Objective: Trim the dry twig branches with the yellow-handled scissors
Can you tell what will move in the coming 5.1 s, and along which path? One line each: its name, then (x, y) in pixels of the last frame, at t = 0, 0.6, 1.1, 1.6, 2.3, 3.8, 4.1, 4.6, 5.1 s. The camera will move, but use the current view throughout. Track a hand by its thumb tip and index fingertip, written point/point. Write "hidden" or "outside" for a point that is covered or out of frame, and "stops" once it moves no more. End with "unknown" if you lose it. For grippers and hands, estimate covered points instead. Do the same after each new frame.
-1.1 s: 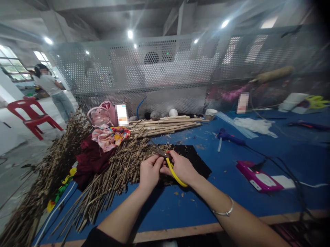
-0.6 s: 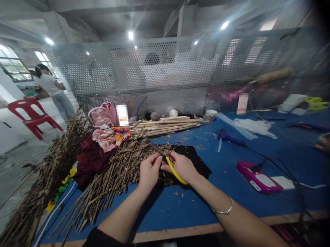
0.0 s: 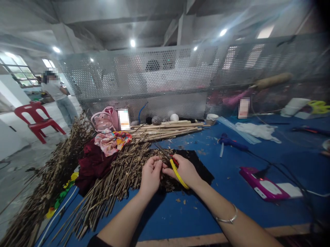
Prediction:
left hand: (162, 160)/(161, 159) (165, 162)/(168, 162) (164, 162)/(167, 166) (163, 161)/(163, 162) (162, 161)/(161, 162) (165, 163)/(164, 161) (165, 163)/(165, 162) (163, 162)/(162, 161) (161, 160)/(163, 159)

